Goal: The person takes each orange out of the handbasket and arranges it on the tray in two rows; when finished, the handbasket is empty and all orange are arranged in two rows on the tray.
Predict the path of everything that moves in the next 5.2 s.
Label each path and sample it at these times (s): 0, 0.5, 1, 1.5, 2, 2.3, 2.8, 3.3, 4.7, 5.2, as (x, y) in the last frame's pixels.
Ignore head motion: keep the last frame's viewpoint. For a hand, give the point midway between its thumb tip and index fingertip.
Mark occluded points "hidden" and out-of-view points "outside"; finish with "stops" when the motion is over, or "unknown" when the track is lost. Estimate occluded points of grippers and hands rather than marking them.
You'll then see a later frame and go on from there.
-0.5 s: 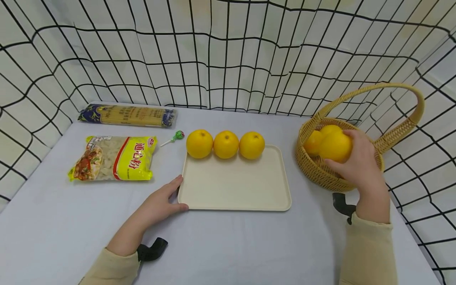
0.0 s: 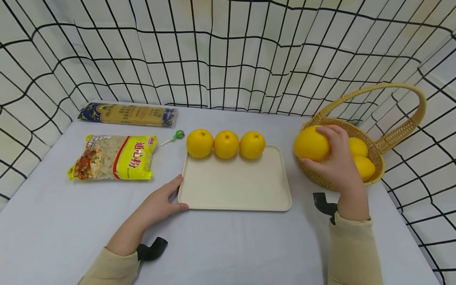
orange: (312, 144) (293, 144) (288, 144) (283, 149) (283, 146) (281, 144) (280, 143) (277, 147) stops
right hand: (300, 145) (282, 142) (278, 145) (270, 148) (272, 141) (271, 140) (273, 138) (270, 141) (273, 141) (279, 136)

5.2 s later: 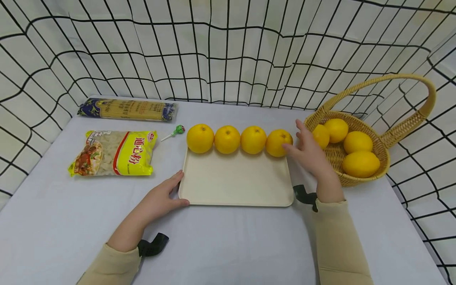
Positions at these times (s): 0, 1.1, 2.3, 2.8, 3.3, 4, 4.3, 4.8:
orange: (361, 164) (361, 164) hidden hidden (344, 148) (340, 142) (340, 141) (340, 137)
right hand: (281, 132) (337, 133) unknown

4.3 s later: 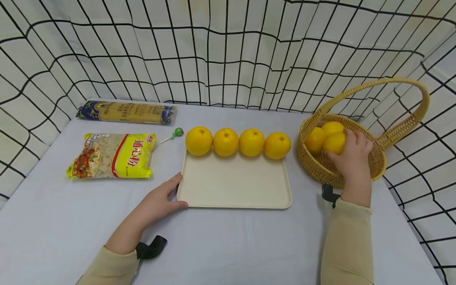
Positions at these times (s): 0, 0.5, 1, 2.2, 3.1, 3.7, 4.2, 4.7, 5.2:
orange: (336, 143) (336, 140) (341, 137) (331, 133) (314, 133) (307, 133) (299, 134) (286, 136) (254, 140)
right hand: (327, 139) (327, 135) (331, 133) (318, 133) (304, 131) (297, 132) (289, 134) (277, 136) (245, 141)

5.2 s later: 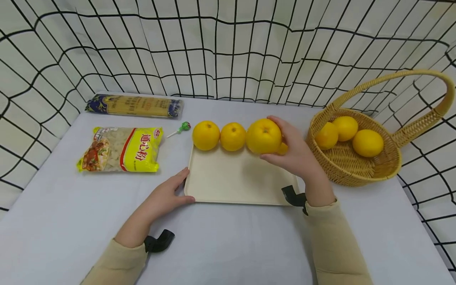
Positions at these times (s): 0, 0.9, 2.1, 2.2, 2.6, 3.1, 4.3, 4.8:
orange: (264, 137) (202, 151) (198, 158) stops
right hand: (254, 137) (195, 150) (192, 156) (192, 156) (193, 156) (194, 156) (260, 124) (315, 127)

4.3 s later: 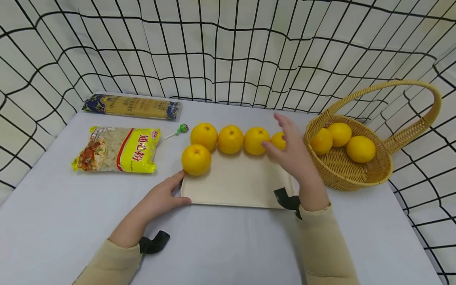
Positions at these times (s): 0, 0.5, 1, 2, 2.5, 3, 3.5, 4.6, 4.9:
orange: (321, 141) (321, 141) (321, 141) (322, 140) (322, 141) (324, 141) (337, 138) (340, 138) (345, 141)
right hand: (258, 127) (311, 131) (316, 133) (310, 136) (311, 138) (313, 138) (328, 134) (334, 133) (338, 132)

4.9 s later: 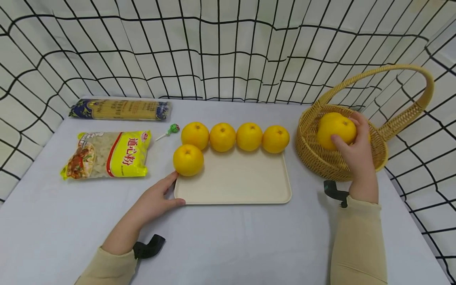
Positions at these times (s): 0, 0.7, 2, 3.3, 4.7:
orange: (337, 132) (339, 130) (255, 144) (218, 157) (218, 160)
right hand: (331, 123) (330, 124) (250, 142) (210, 152) (211, 156)

